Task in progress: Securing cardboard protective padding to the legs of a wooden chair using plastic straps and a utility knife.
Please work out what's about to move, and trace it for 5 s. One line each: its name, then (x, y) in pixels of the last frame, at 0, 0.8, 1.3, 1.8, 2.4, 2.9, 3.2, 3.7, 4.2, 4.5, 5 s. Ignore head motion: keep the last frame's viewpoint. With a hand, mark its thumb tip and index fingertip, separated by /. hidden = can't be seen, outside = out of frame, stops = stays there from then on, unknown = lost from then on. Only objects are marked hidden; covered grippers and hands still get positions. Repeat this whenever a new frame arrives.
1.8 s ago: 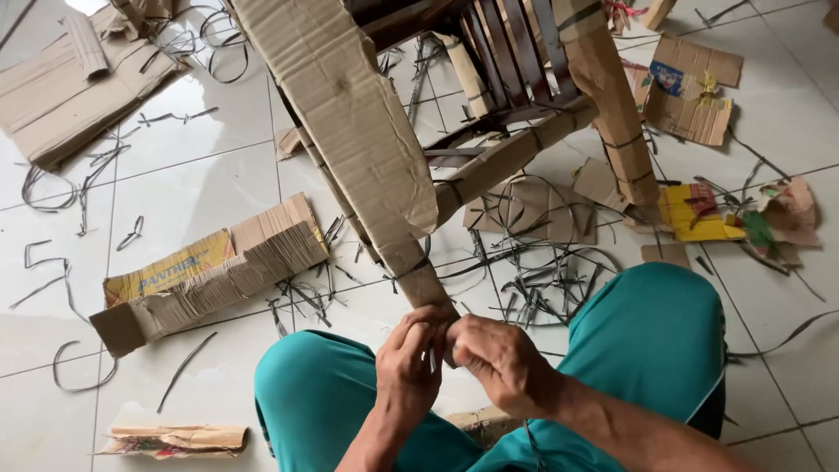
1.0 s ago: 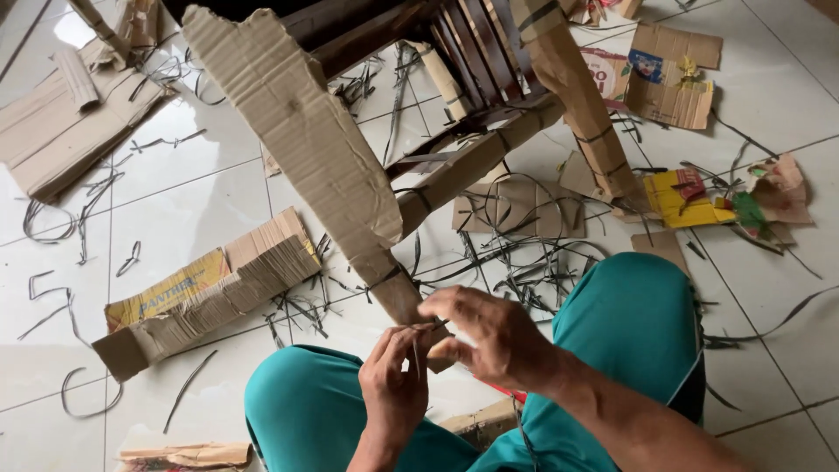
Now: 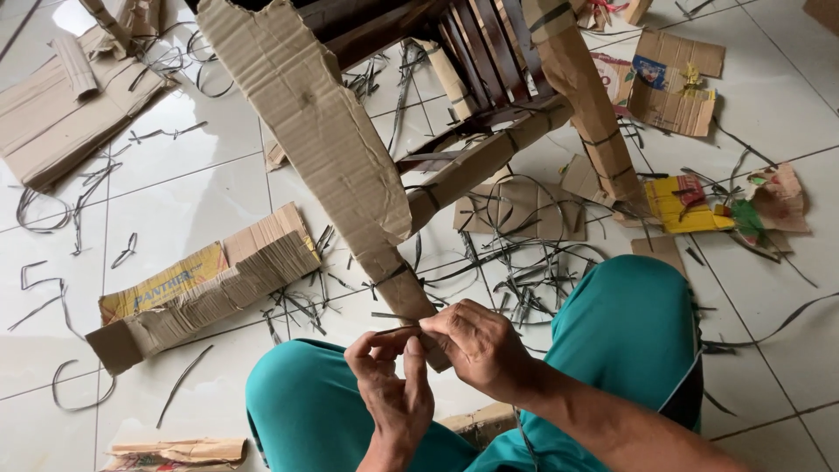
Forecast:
black plastic strap: (409, 326) (421, 337) (428, 338) (422, 329) (395, 357) (391, 343) (408, 341) (418, 340) stops
left hand: (412, 343)/(387, 339) (407, 339)/(412, 341) (426, 349)/(428, 350) (391, 345)/(389, 363) (402, 356)/(407, 350) (375, 344)/(391, 346) (401, 334)/(394, 359) (403, 346)/(406, 353) (430, 350)/(428, 343) (429, 346)/(426, 344) (417, 343)/(415, 338)
right hand: (430, 332)/(425, 326) (434, 338)/(432, 342) (446, 322)/(442, 335) (513, 247)/(529, 263) (412, 365)/(412, 382) (410, 339)/(396, 365) (407, 336)/(439, 352) (437, 348)/(456, 361) (432, 348)/(444, 356) (432, 343)/(408, 319) (426, 328)/(428, 334)

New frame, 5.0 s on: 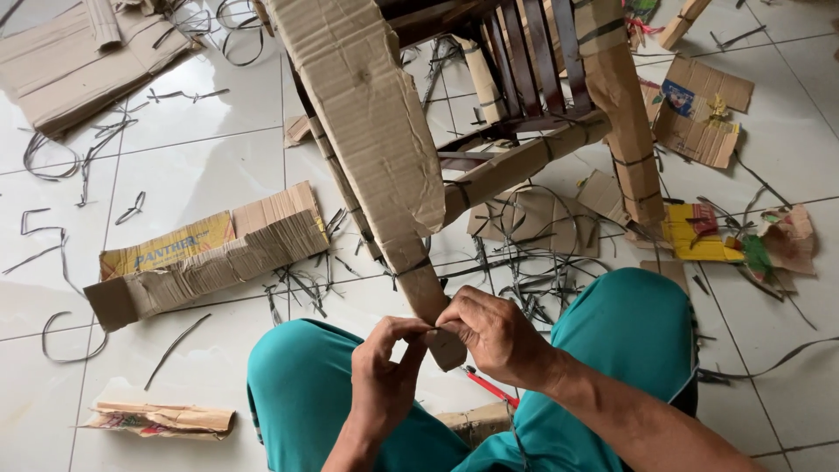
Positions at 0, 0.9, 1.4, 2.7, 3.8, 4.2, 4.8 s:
black plastic strap: (434, 329) (415, 325) (421, 331) (430, 325) (427, 329) (432, 326) (449, 334)
left hand: (428, 335)/(427, 330) (428, 344)/(410, 335) (420, 341)/(402, 341) (415, 344)/(412, 355) (406, 321)/(414, 346) (396, 327)/(399, 348) (441, 321)/(399, 320)
right hand: (441, 321)/(442, 327) (428, 331)/(419, 318) (443, 317)/(426, 327) (452, 298)/(461, 314) (435, 307)/(448, 333) (454, 311)/(458, 329) (493, 312)/(506, 329)

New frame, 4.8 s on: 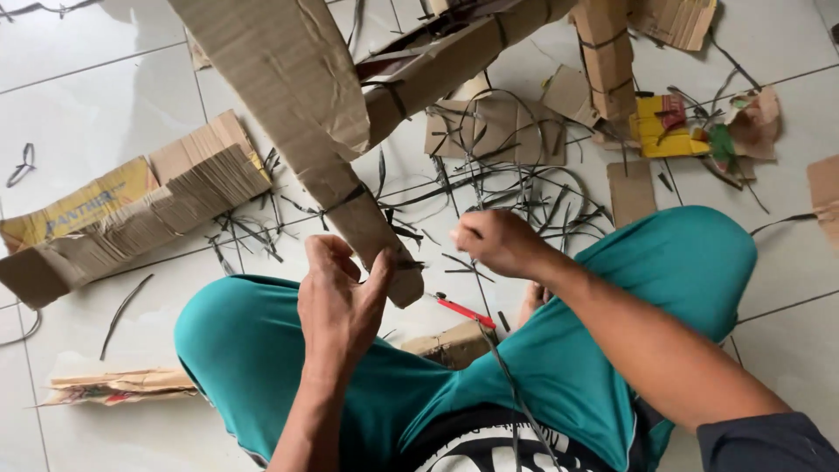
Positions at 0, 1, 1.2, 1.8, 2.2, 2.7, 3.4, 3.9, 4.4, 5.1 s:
red utility knife: (463, 311) (541, 235) (520, 291) (391, 313) (434, 320) (444, 308) (442, 306) (445, 314) stops
black plastic strap: (404, 266) (379, 267) (377, 269) (375, 271) (375, 260) stops
long brown cardboard padding: (286, 72) (286, 72) (286, 72) (286, 72) (286, 72) outside outside outside outside outside
left hand: (393, 253)/(348, 257) (370, 297)/(358, 319) (362, 303)/(369, 328) (367, 314)/(368, 334) (314, 271)/(317, 262) (424, 256)/(401, 249) (338, 61)/(203, 14) (307, 61)/(238, 35) (290, 54)/(228, 44) (166, 1)/(254, 19)
right hand: (455, 234)/(470, 250) (538, 255)/(537, 261) (519, 311)/(505, 294) (405, 337)/(410, 324) (467, 337)/(458, 330) (475, 318)/(466, 318) (473, 309)/(461, 310) (459, 223)/(449, 208) (313, 163)/(309, 37) (304, 151)/(298, 75)

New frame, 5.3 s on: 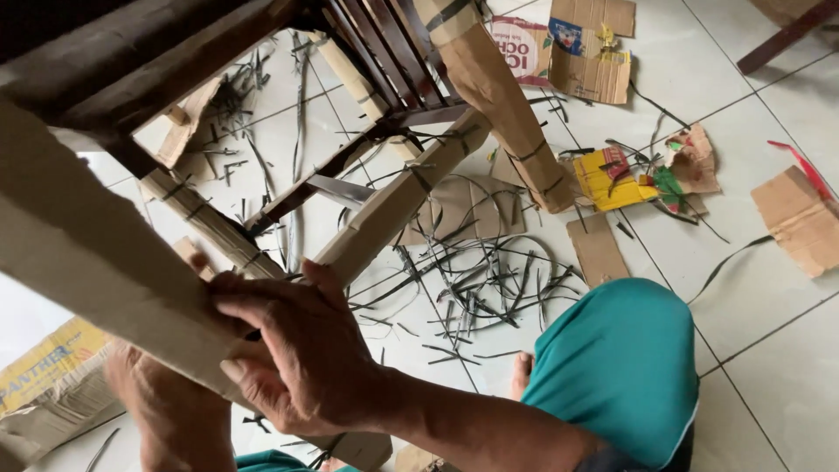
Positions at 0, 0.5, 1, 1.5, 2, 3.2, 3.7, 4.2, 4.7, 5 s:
long brown cardboard padding: (111, 275) (118, 252) (91, 236) (26, 221) (22, 221) (112, 271) (97, 259) (82, 244) (68, 234) (94, 266)
black plastic strap: hidden hidden hidden hidden (435, 224) (420, 281) (462, 240) (464, 224) (435, 275) (410, 221)
left hand: (71, 280)/(176, 233) (74, 308)/(161, 236) (127, 286)/(173, 277) (129, 281)/(184, 272) (127, 281)/(193, 273) (178, 286)/(201, 290) (171, 289)/(175, 270) (176, 291)/(189, 277) (167, 273)/(157, 270) (221, 358)/(222, 357)
right hand: (228, 364)/(221, 304) (233, 357)/(210, 299) (371, 288)/(369, 267) (400, 257)/(395, 256) (434, 224)/(432, 232) (425, 291)/(439, 306) (479, 229)/(460, 209) (462, 223)/(463, 229) (444, 278)/(439, 296) (420, 234)/(408, 232)

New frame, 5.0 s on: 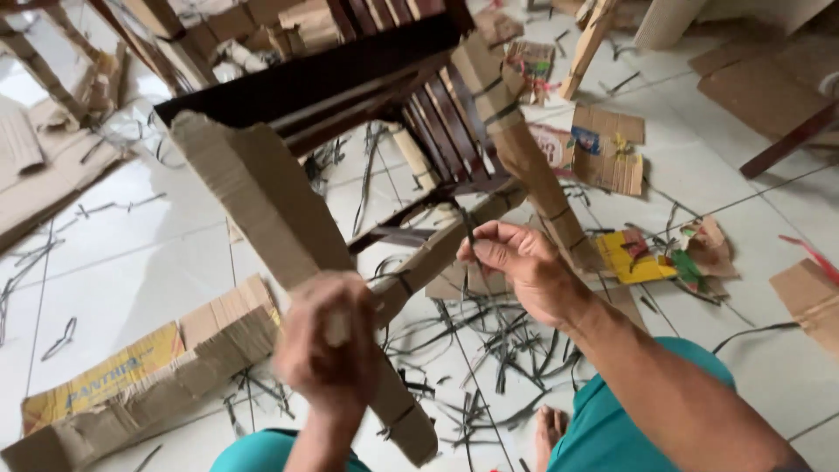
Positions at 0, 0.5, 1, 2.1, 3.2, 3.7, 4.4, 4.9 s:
black plastic strap: (469, 239) (439, 247) (395, 287) (428, 272) (417, 293) (434, 301) stops
left hand: (363, 286)/(360, 289) (439, 304)/(440, 329) (350, 308)/(365, 296) (422, 295)/(430, 299) (404, 300)/(408, 299) (432, 304)/(423, 308) (433, 308)/(430, 309) (435, 310)/(431, 303)
right hand: (476, 247)/(467, 248) (437, 234)/(434, 245) (396, 280)/(392, 297) (440, 258)/(448, 257) (454, 290)/(456, 294) (448, 297)/(447, 307) (445, 299)/(443, 305) (448, 307)/(434, 298)

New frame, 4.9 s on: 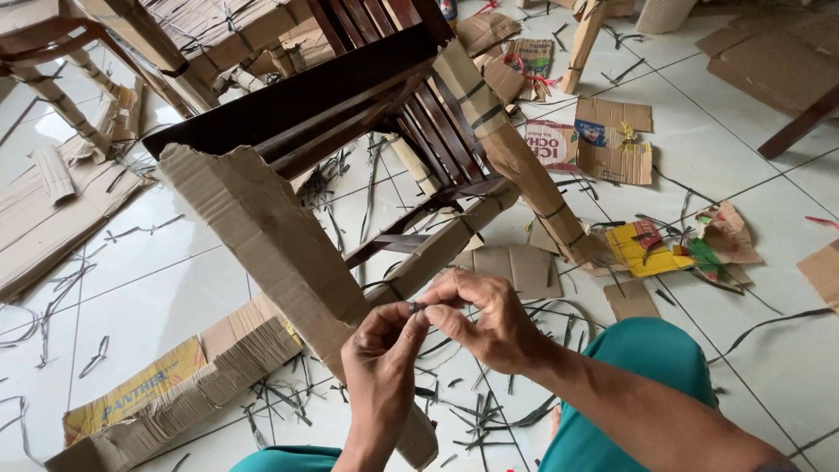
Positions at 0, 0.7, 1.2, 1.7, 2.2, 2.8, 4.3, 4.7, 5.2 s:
black plastic strap: (416, 307) (437, 302) (418, 312) (421, 316) (418, 316) (422, 317) (425, 319) (431, 313) (419, 301)
left hand: (424, 316)/(422, 309) (436, 327)/(446, 321) (418, 313)/(425, 306) (411, 313)/(422, 307) (414, 318)/(417, 317) (420, 322)/(425, 323) (414, 326)/(416, 330) (409, 332)/(414, 334) (397, 327)/(393, 329)
right hand: (431, 313)/(420, 305) (453, 248)/(447, 263) (425, 331)/(425, 345) (434, 323)/(433, 335) (434, 322)/(429, 322) (430, 321)/(432, 314) (436, 314)/(435, 321) (453, 314)/(450, 314) (475, 273)/(468, 274)

